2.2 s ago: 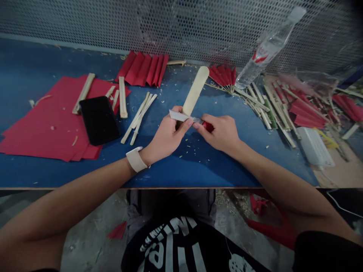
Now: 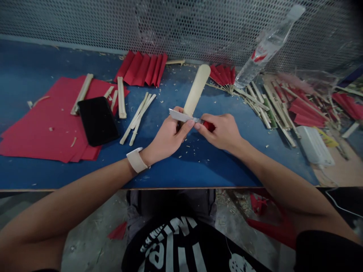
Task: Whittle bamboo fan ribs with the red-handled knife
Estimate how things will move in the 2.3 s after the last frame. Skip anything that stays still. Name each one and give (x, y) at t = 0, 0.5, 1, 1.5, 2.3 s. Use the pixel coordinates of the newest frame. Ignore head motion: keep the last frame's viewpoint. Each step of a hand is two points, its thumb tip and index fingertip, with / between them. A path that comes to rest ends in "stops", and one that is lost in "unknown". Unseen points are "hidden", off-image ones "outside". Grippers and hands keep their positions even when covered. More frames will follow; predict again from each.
left hand: (198, 120)/(187, 124) (197, 120)/(183, 124) (196, 119)/(185, 125) (196, 119)/(185, 126) (197, 115)/(182, 137)

